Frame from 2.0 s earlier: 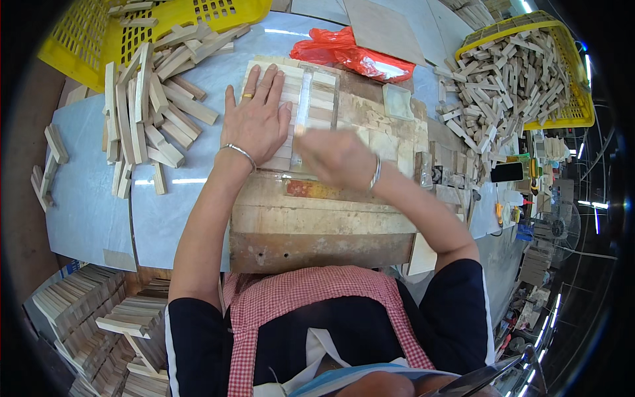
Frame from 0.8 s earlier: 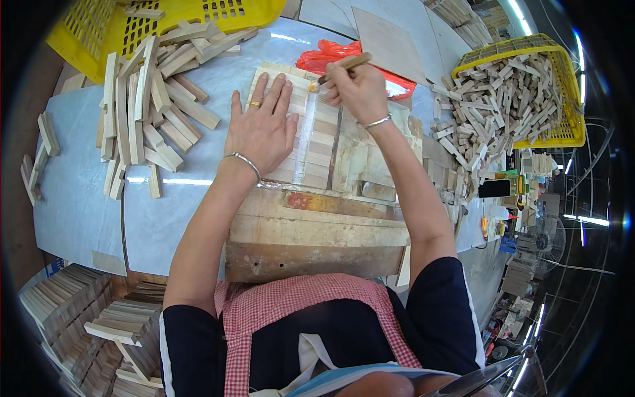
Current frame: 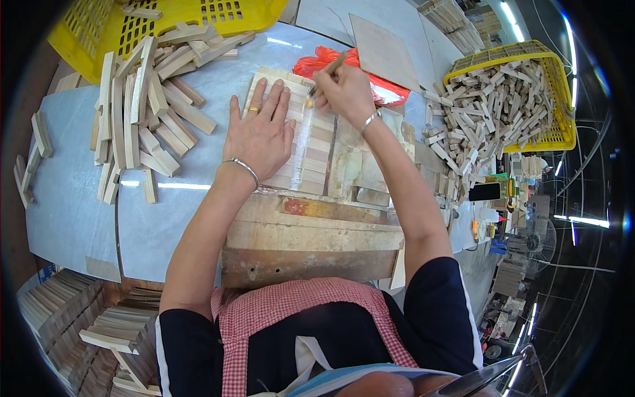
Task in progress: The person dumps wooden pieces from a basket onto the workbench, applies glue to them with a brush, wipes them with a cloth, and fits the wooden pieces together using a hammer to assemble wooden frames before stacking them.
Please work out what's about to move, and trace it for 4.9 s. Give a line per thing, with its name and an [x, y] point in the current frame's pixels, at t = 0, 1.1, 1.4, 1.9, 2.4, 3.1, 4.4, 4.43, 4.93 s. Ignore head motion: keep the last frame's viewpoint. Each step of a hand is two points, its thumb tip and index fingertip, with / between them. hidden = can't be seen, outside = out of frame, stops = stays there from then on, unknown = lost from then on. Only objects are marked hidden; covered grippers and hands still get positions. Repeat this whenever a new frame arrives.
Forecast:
glue brush with wooden handle: [327, 73] [305, 121] [348, 116] [317, 161] [329, 107] [329, 183] [321, 161] [321, 160] [339, 73]
right hand: [314, 75]/[319, 88] [298, 124]/[306, 126] [329, 115]/[324, 124] [303, 155]/[302, 168] [311, 106]/[310, 117] [310, 179]/[304, 182] [298, 191]/[305, 164] [299, 190]/[307, 163] [327, 74]/[330, 84]

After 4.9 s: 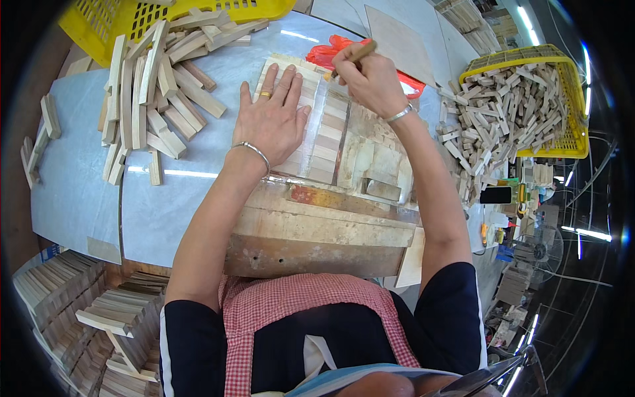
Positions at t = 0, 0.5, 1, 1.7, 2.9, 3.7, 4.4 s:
glue brush with wooden handle: [350, 59] [308, 147] [318, 124] [320, 197] [326, 113] [422, 127] [422, 127]
right hand: [338, 60]/[342, 71] [300, 153]/[310, 151] [306, 132]/[316, 133] [308, 187]/[308, 181] [315, 117]/[315, 127] [456, 171]/[452, 168] [430, 229]/[436, 218]

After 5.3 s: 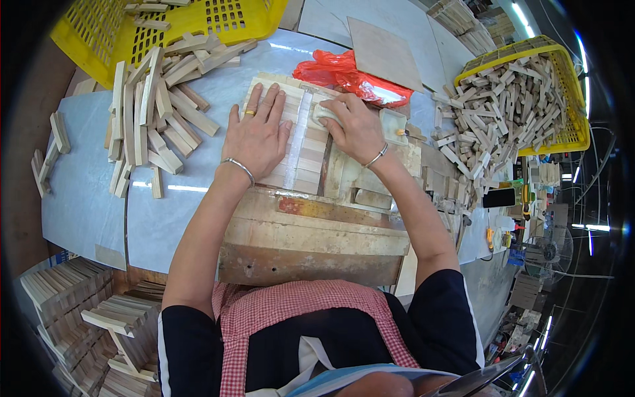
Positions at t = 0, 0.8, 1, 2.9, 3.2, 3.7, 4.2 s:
white wiping cloth: [323, 112] [312, 141] [310, 178] [312, 89] [321, 82] [276, 191] [433, 242]
left hand: [286, 123]/[278, 93] [284, 121]/[280, 91] [285, 121]/[280, 91] [281, 122]/[280, 94] [284, 118]/[282, 92] [282, 114]/[279, 88] [277, 113]/[275, 86]
right hand: [326, 120]/[324, 104] [318, 148]/[311, 133] [316, 191]/[308, 177] [322, 87]/[309, 87] [333, 84]/[322, 78] [277, 189]/[289, 187] [428, 236]/[439, 238]

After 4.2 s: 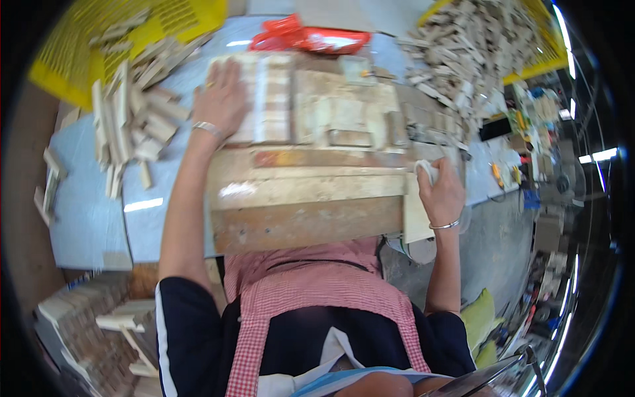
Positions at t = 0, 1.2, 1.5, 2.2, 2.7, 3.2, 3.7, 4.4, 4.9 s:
white wiping cloth: [426, 172] [432, 194] stops
long notched wooden slat: [252, 141] [252, 141] [252, 141] [252, 141] [252, 141] [239, 139] [236, 144] [319, 104] [301, 123]
left hand: [239, 86]/[233, 65] [292, 243]/[309, 224] [286, 240]/[304, 229] [290, 235]/[306, 221] [297, 238]/[303, 224] [256, 230]/[259, 217] [258, 222]/[261, 209] [247, 197]/[251, 183] [283, 138]/[292, 125]
right hand: [419, 168]/[431, 167] [329, 273]/[331, 276] [323, 252]/[324, 255] [380, 261]/[377, 265] [294, 177]/[300, 164] [214, 149]/[214, 141] [217, 143]/[216, 136] [306, 81]/[320, 69] [295, 91]/[302, 84]

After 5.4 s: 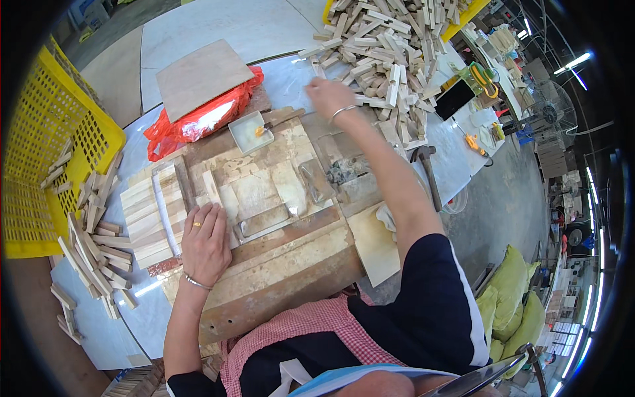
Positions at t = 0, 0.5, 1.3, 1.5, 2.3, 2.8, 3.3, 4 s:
short wooden crosspiece: [319, 74] [336, 98] [259, 207] [256, 206] [264, 207] [264, 204] [263, 205] hidden
long notched wooden slat: [147, 182] [147, 182] [147, 182] [147, 182] [151, 181] [287, 170] [303, 172] [301, 170]
left hand: [222, 229]/[221, 210] [218, 232]/[220, 212] [215, 232]/[222, 211] [224, 228]/[224, 209] [301, 241]/[283, 209] [296, 240]/[277, 201] [304, 239]/[290, 200] unknown
right hand: [300, 96]/[307, 96] [337, 111]/[346, 107] [284, 198]/[272, 195] [280, 193]/[268, 191] [140, 192]/[139, 175] [265, 149]/[260, 126] [282, 150]/[286, 139] [285, 151]/[280, 140]

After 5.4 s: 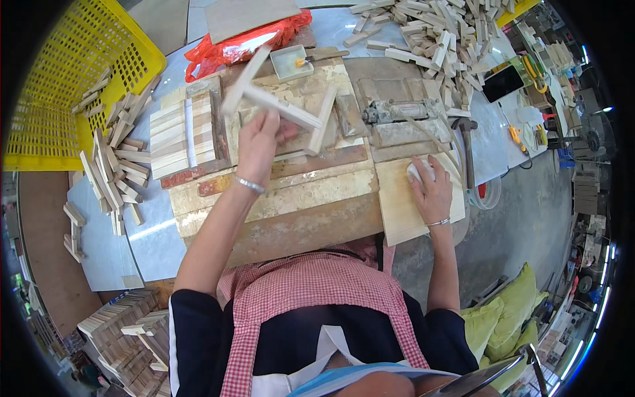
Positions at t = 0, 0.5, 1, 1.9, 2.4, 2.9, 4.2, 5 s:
white wiping cloth: [419, 172] [418, 173] [330, 123] [401, 177] [410, 181] stops
claw hammer: [467, 148] [467, 148] [467, 148] [467, 148] [473, 147] [402, 134] [471, 129] hidden
long notched wooden slat: [245, 80] [249, 103] [251, 125] [251, 127] [251, 127] [251, 127] [243, 120] [119, 359]
short wooden crosspiece: [283, 107] [292, 114] [291, 131] [291, 130] [291, 130] [291, 130] [287, 126] [104, 331]
long notched wooden slat: [322, 119] [328, 103] [327, 110] [329, 112] [329, 112] [329, 112] [320, 114] [91, 312]
left hand: [276, 109]/[288, 113] [298, 120]/[297, 106] [319, 171]/[296, 125] [321, 172]/[305, 127] [319, 172]/[304, 128] [321, 170]/[306, 125] [293, 134]/[294, 122] [115, 327]/[106, 328]
right hand: [414, 180]/[417, 159] [420, 178]/[419, 163] [344, 128]/[333, 116] [414, 174]/[418, 159] [475, 161]/[479, 157] [409, 158]/[405, 152] [464, 145]/[471, 143] [470, 116]/[475, 112]

